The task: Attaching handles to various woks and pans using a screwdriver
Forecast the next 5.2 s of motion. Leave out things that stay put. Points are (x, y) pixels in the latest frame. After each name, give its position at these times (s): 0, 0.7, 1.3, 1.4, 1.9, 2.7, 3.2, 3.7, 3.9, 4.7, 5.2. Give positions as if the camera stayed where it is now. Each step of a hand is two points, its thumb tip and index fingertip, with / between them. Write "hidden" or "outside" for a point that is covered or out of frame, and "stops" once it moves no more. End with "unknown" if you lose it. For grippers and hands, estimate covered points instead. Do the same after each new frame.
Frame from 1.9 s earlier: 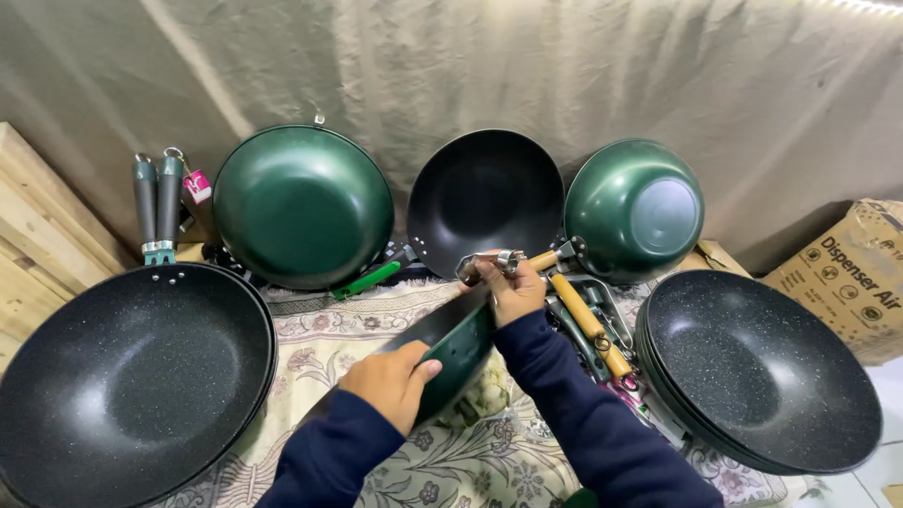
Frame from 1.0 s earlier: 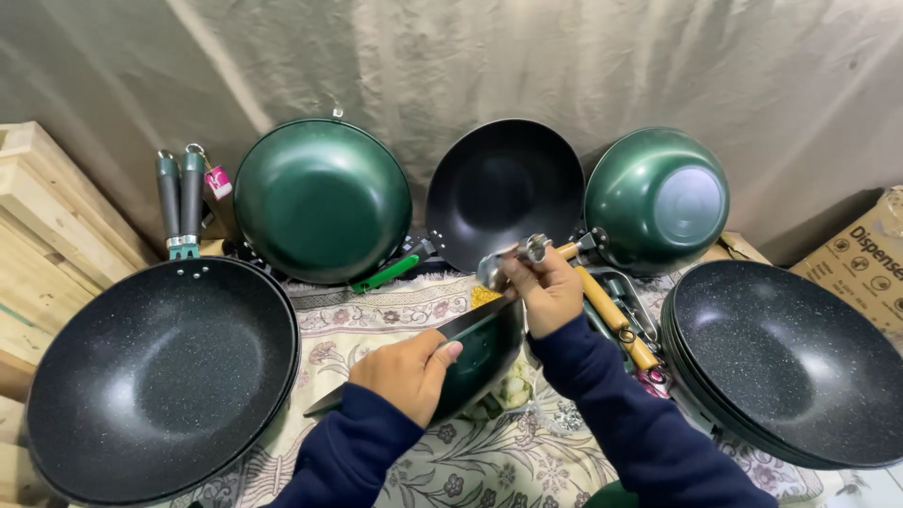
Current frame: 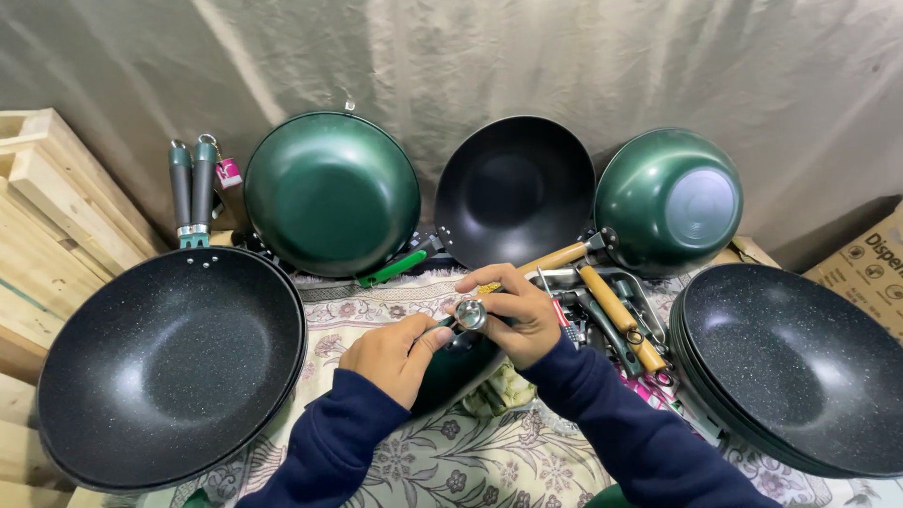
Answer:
left hand: (444, 331)/(434, 339) (442, 333)/(437, 340) (442, 332)/(438, 338) (443, 332)/(437, 339) (442, 330)/(437, 336) (450, 362)/(438, 348) (452, 344)/(439, 344) (449, 340)/(426, 347) (445, 337)/(420, 349) (449, 343)/(425, 353) (452, 346)/(433, 355)
right hand: (468, 312)/(453, 307) (464, 316)/(457, 323) (464, 316)/(459, 324) (464, 314)/(462, 324) (463, 317)/(457, 320) (464, 315)/(456, 323) (463, 318)/(456, 320) (464, 313)/(453, 300) (467, 336)/(459, 296) (466, 339)/(472, 317) (464, 347)/(481, 326)

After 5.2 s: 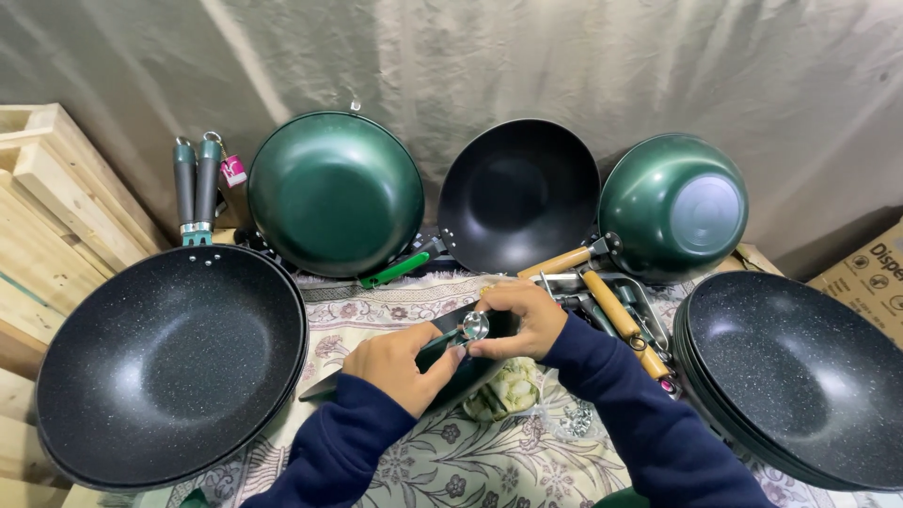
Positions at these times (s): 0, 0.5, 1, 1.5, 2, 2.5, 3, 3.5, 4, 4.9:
green wok with black interior: (457, 375) (453, 376) (448, 374) (452, 357) (447, 357) (447, 362) (446, 363) (447, 362) (446, 361) (445, 350)
dark green pan handle with chrome cap: (471, 329) (471, 332) (472, 336) (448, 313) (440, 310) (439, 315) (440, 314) (441, 314) (441, 314) (447, 319)
left hand: (456, 349)/(436, 359) (437, 346)/(442, 350) (458, 362)/(436, 362) (445, 342)/(414, 352) (438, 341)/(414, 344) (438, 343)/(410, 351) (437, 345)/(412, 349) (437, 344)/(411, 352) (436, 342)/(411, 349) (443, 345)/(419, 350)
right hand: (468, 351)/(486, 330) (467, 354)/(489, 333) (468, 356)/(487, 337) (535, 291)/(539, 266) (583, 423)/(578, 404) (541, 395)/(543, 394) (559, 386)/(558, 383) (562, 390)/(561, 385) (550, 374)/(549, 377) (508, 263)/(502, 251)

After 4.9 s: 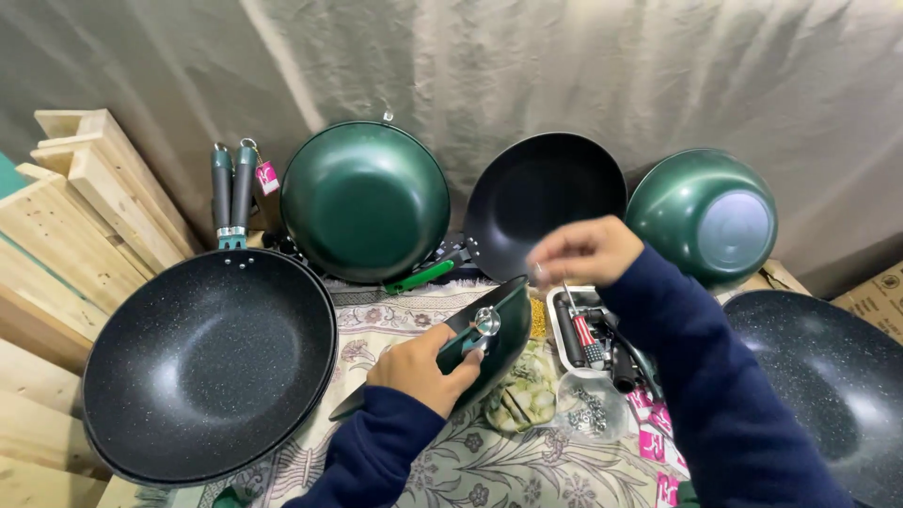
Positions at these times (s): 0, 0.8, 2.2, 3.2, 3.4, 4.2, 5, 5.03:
green wok with black interior: (477, 360) (464, 364) (469, 371) (467, 374) (471, 373) (456, 359) stops
dark green pan handle with chrome cap: (480, 329) (476, 341) (482, 349) (486, 350) (486, 350) (493, 368) (508, 371) (508, 373)
left hand: (475, 355)/(450, 359) (474, 359)/(447, 368) (479, 367)/(457, 369) (488, 367)/(461, 376) (486, 368)/(459, 376) (497, 388)/(465, 403) (504, 390)/(490, 402) (504, 389)/(490, 401)
right hand: (540, 276)/(534, 263) (471, 334)/(469, 331) (481, 348)/(500, 347) (502, 329)/(493, 345) (515, 365)/(505, 356) (514, 349)/(492, 367) (539, 354)/(500, 349) (532, 354)/(503, 339)

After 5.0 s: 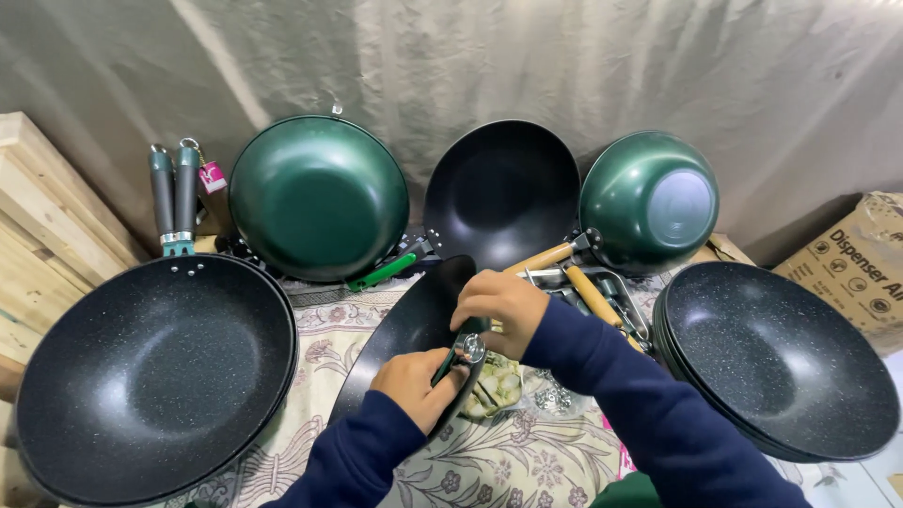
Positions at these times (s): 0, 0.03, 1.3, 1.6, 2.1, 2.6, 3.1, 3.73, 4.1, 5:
green wok with black interior: (415, 339) (416, 339) (405, 327) (405, 331) (409, 331) (405, 328) (403, 331) (407, 333) (407, 334) (401, 326)
dark green pan handle with chrome cap: (466, 350) (466, 351) (420, 350) (422, 354) (436, 353) (433, 353) (435, 357) (439, 363) (439, 361) (423, 350)
left hand: (462, 368)/(450, 382) (462, 368)/(450, 380) (430, 364)/(411, 389) (433, 367)/(421, 388) (444, 368)/(427, 388) (444, 368)/(434, 378) (445, 370)/(447, 360) (447, 373)/(439, 384) (448, 372)/(437, 386) (431, 365)/(425, 379)
right hand: (494, 330)/(454, 327) (487, 331)/(456, 317) (544, 378)/(546, 379) (543, 382)/(545, 381) (499, 344)/(506, 345) (457, 353)/(459, 350) (456, 373)/(461, 367) (453, 367)/(465, 369) (456, 365)/(462, 364) (447, 373)/(451, 358)

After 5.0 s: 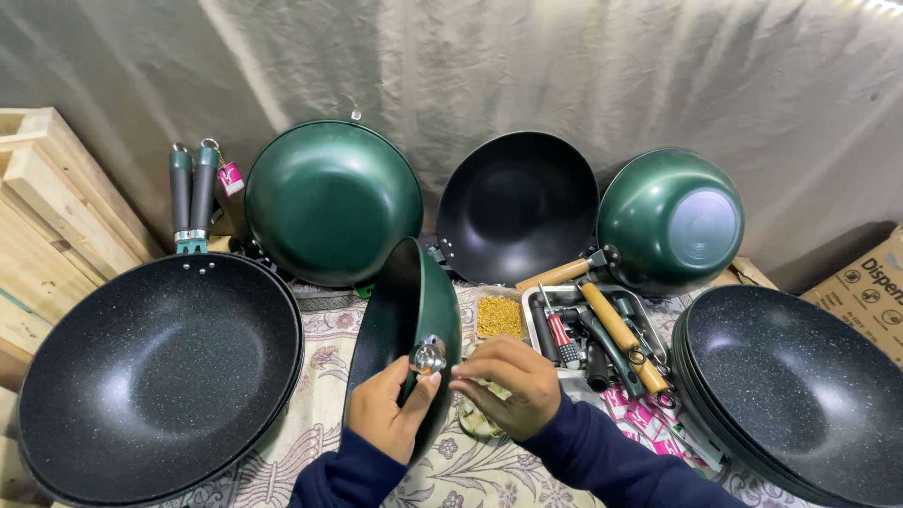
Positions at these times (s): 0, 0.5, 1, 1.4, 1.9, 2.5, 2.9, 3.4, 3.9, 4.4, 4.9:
dark green pan handle with chrome cap: (426, 360) (424, 361) (428, 364) (435, 369) stops
left hand: (433, 376)/(427, 390) (433, 374)/(437, 364) (436, 375)/(442, 358) (445, 382)/(442, 387) (446, 383)/(449, 371) (450, 384)/(453, 378) (443, 382)/(450, 363) (449, 384)/(459, 376) (445, 383)/(454, 370) (443, 385)/(448, 354) (448, 388)/(454, 362)
right hand: (449, 386)/(455, 370) (447, 391)/(449, 358) (459, 373)/(450, 361) (458, 377)/(455, 366) (457, 375)/(457, 364) (455, 374)/(459, 374) (454, 375)/(453, 361) (456, 385)/(466, 386) (451, 378)/(460, 377) (454, 379)/(459, 373) (454, 385)/(465, 389)

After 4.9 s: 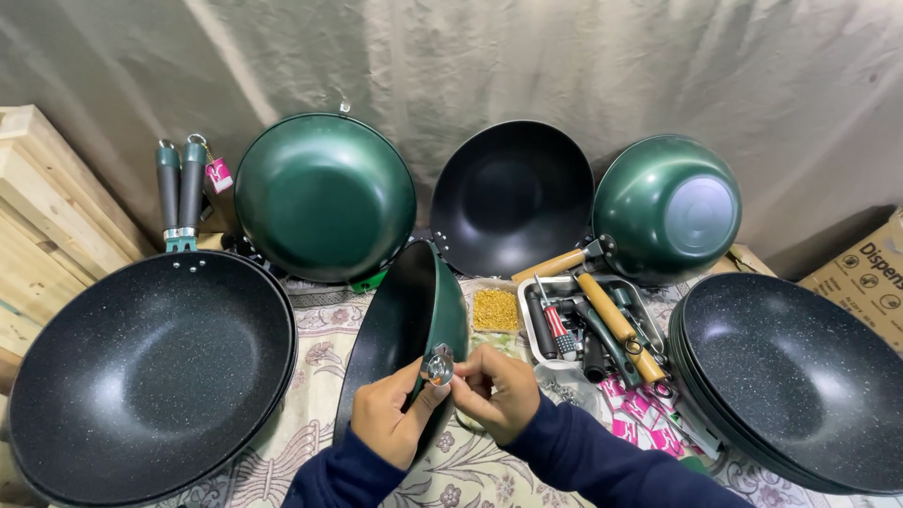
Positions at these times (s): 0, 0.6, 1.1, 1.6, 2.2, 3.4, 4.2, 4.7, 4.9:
green wok with black interior: (404, 339) (406, 346) (409, 353) (410, 351) (409, 351) (431, 349) (420, 345) (385, 367) (385, 369)
dark green pan handle with chrome cap: (435, 368) (445, 375) (458, 383) (455, 384) (444, 385) (432, 316) (445, 336) (454, 351) (454, 353)
left hand: (444, 383)/(450, 357) (454, 388)/(455, 360) (465, 397)/(464, 379) (454, 394)/(460, 379) (441, 392)/(430, 395) (427, 328)/(418, 331) (436, 347)/(430, 344) (452, 363)/(436, 358) (450, 365)/(439, 357)
right hand: (451, 380)/(462, 383) (454, 362)/(468, 366) (463, 339)/(479, 357) (461, 342)/(477, 357) (458, 346)/(476, 361) (542, 385)/(543, 389) (508, 302)/(505, 296) (453, 344)/(429, 342) (454, 346)/(424, 346)

